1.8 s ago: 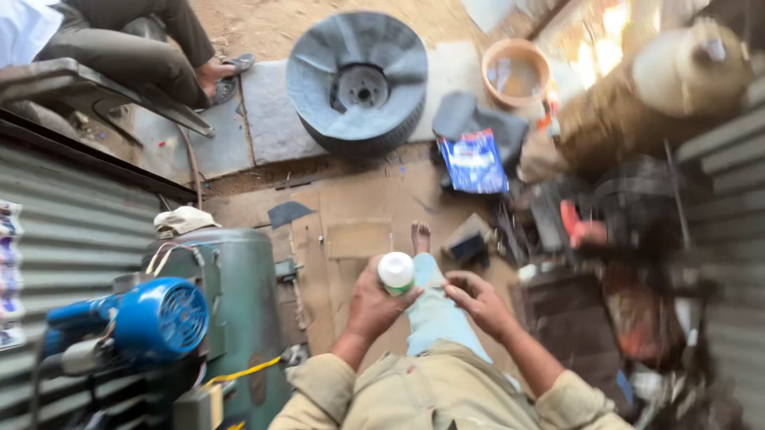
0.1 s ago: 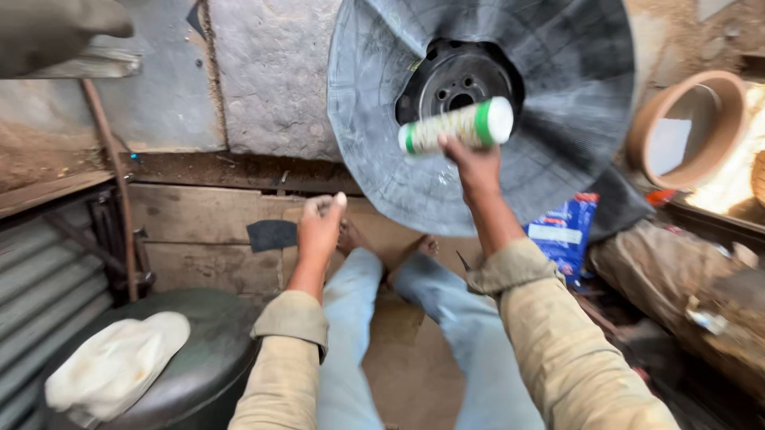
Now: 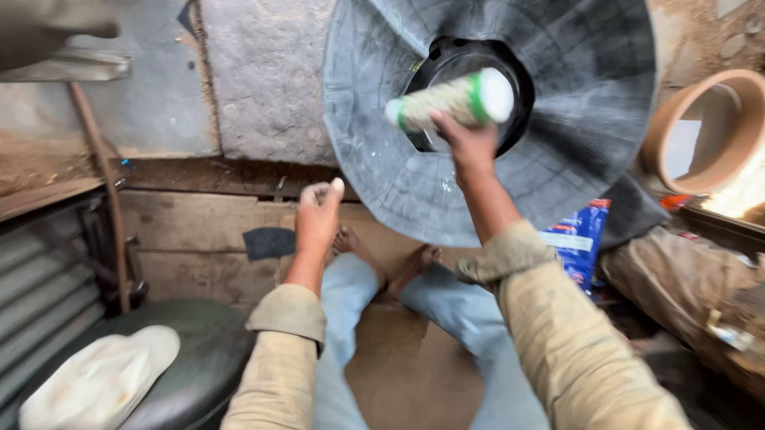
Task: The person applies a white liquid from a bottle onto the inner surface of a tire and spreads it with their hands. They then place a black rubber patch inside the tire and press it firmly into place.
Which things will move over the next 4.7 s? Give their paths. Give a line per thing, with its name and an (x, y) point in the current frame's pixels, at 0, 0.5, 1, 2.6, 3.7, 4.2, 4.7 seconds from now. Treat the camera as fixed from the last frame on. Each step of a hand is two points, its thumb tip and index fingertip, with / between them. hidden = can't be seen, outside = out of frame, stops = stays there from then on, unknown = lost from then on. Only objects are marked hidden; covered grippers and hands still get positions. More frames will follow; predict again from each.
white and green powder bottle: (451, 102) (566, 72) (683, 43) (431, 123) outside (713, 44) (709, 151)
gray-black rubber inner tube: (442, 191) (442, 191) (433, 192) (425, 182) (429, 185) (428, 183) (423, 179)
left hand: (337, 183)/(329, 187) (365, 64)/(331, 45) (346, 106)/(313, 82) (335, 109)/(305, 93) (342, 84)/(315, 71) (345, 87)/(316, 73) (352, 90)/(323, 73)
right hand: (430, 117)/(445, 103) outside (708, 50)/(753, 46) (417, 138)/(442, 108) outside (686, 40)/(745, 32) (686, 146)/(750, 141)

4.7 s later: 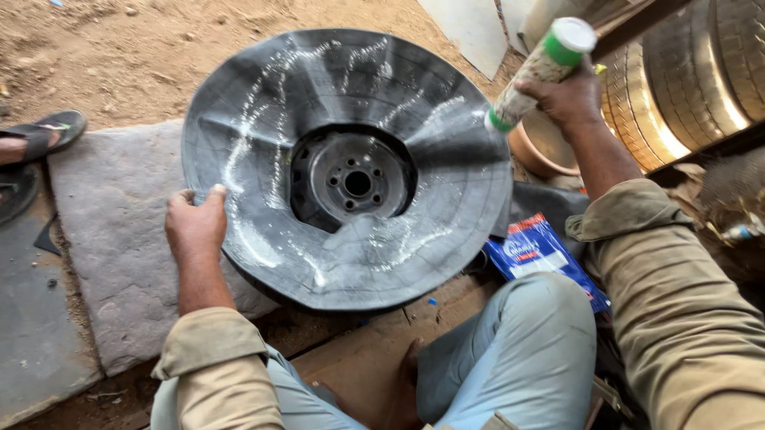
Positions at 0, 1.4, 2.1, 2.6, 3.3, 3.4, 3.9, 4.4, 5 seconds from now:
white and green powder bottle: (539, 74) (518, 121) (416, 177) (396, 187) (115, 211) (95, 223) (141, 266) (132, 272) (132, 272)
gray-black rubber inner tube: (350, 257) (349, 258) (351, 265) (353, 269) (347, 277) (347, 277) (347, 277) (347, 277) (346, 249)
left hand: (222, 188)/(188, 193) (224, 207)/(187, 208) (220, 205)/(183, 208) (204, 202)/(181, 196) (87, 214)/(41, 214) (57, 220)/(17, 235) (150, 254)/(103, 248) (165, 209)/(136, 215) (194, 202)/(204, 218)
right hand: (521, 80)/(555, 51) (497, 141)/(523, 108) (405, 198)/(408, 165) (393, 199)/(396, 168) (296, 216)/(300, 209) (320, 238)/(326, 227) (358, 301)/(349, 253) (287, 312)/(255, 269) (207, 207)/(189, 176)

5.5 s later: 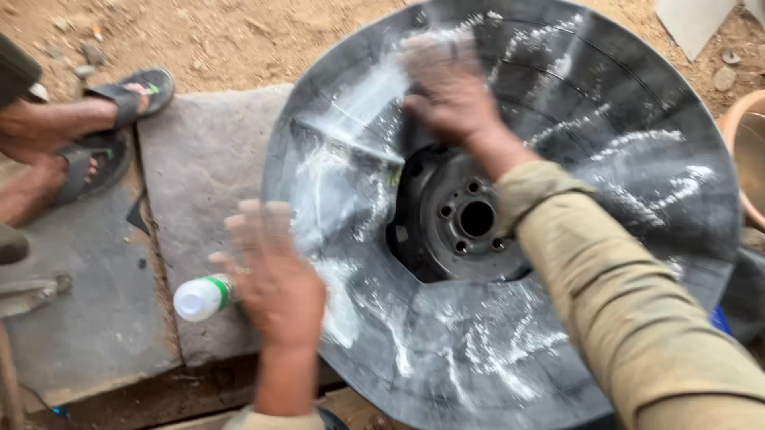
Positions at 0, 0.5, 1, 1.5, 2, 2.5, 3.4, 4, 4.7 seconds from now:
gray-black rubber inner tube: (478, 334) (479, 331) (472, 329) (468, 332) (463, 333) (467, 347) (475, 347) (480, 336) (473, 338)
left hand: (294, 256)/(265, 206) (371, 277)/(299, 216) (375, 278)/(301, 220) (371, 269)/(301, 214) (361, 280)/(280, 233) (355, 267)/(266, 232) (286, 235)/(301, 241) (285, 238)/(299, 247) (272, 226)/(287, 226)
right hand: (404, 100)/(401, 53) (445, 65)/(460, 12) (435, 100)/(456, 54) (579, 225)/(569, 184) (590, 274)/(580, 232) (563, 300)/(573, 258) (336, 328)/(354, 271) (311, 310)/(320, 259) (310, 348)/(308, 287)

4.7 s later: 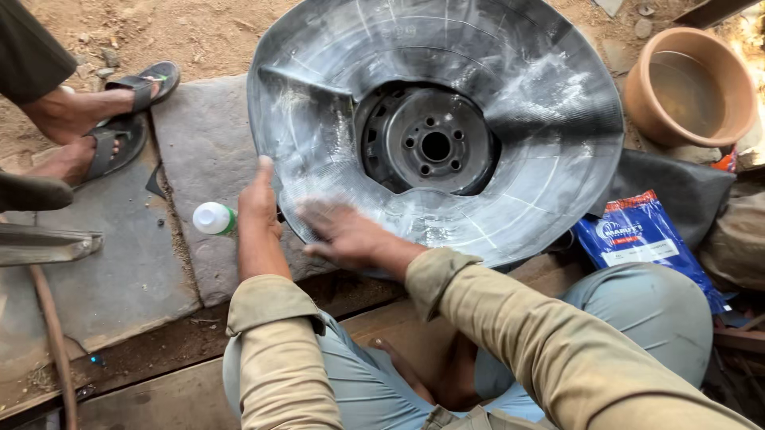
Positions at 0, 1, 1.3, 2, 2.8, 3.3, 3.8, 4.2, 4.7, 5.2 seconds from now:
gray-black rubber inner tube: (433, 221) (409, 227) (403, 232) (410, 232) (445, 242) (449, 243) (433, 243) (437, 239) (455, 236) (426, 237)
left hand: (262, 156)/(277, 168) (300, 190)/(269, 195) (288, 201)/(264, 200) (285, 199)/(273, 197) (300, 212)/(294, 211) (309, 227)/(297, 221) (304, 194)/(262, 195) (308, 190)/(255, 192) (316, 193)/(272, 197) (294, 211)/(250, 177)
right hand: (303, 249)/(297, 206) (519, 140)/(543, 106) (522, 125)/(560, 78) (488, 160)/(489, 131) (556, 206)/(557, 192) (558, 187)/(579, 161) (556, 170)/(584, 145) (555, 175)/(579, 150) (555, 149)/(557, 124) (399, 95)/(396, 104)

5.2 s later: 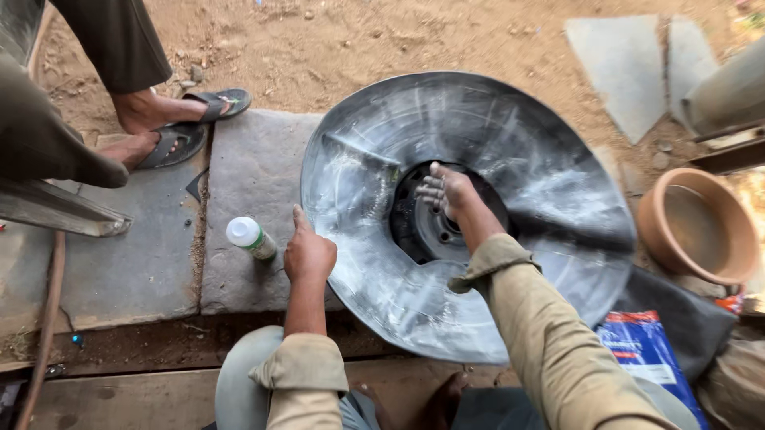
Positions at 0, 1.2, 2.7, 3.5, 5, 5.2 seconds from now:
gray-black rubber inner tube: (436, 299) (418, 292) (504, 395) (504, 395) (438, 307) (489, 333)
left hand: (319, 242)/(289, 203) (322, 246)/(307, 211) (530, 376)/(526, 358) (358, 241)/(345, 226) unknown
right hand: (436, 165)/(430, 171) (339, 187)/(349, 153) (587, 124)/(525, 111) (706, 182)/(657, 158) (613, 209)/(611, 204) (616, 195)/(617, 190)

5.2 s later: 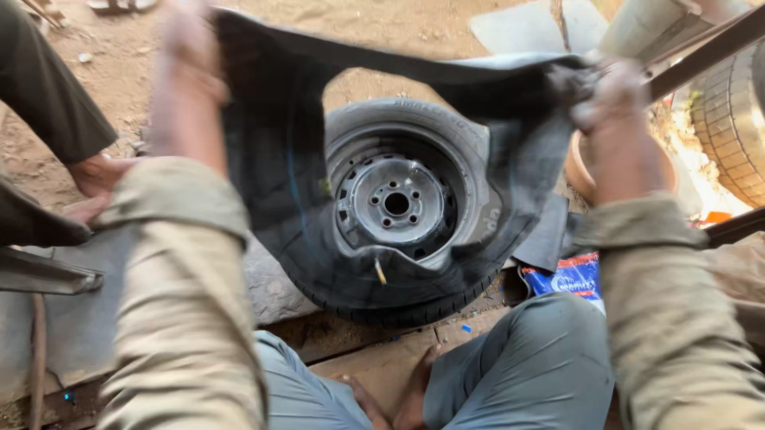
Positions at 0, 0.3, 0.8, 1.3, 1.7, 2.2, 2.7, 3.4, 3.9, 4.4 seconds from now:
white and green powder bottle: (210, 265) (210, 265) (210, 265) (210, 265) (210, 265) (210, 265) (224, 233) (252, 170) (380, 182) (327, 129)
left hand: outside (311, 152)/(297, 141) (304, 265)/(296, 276) (335, 283)/(318, 273) (325, 289)/(303, 283) (291, 238)/(273, 249) (230, 224)/(205, 225) (248, 202)/(218, 197) (255, 212)/(254, 218) (258, 210)/(269, 223)
right hand: (512, 151)/(516, 149) (507, 168)/(517, 162) (521, 218)/(514, 224) (514, 234)/(506, 229) (504, 250)/(511, 239) (407, 295)/(410, 260) (425, 271)/(432, 251) (356, 228)/(350, 224) (359, 205)/(371, 180) (308, 153)/(324, 128)

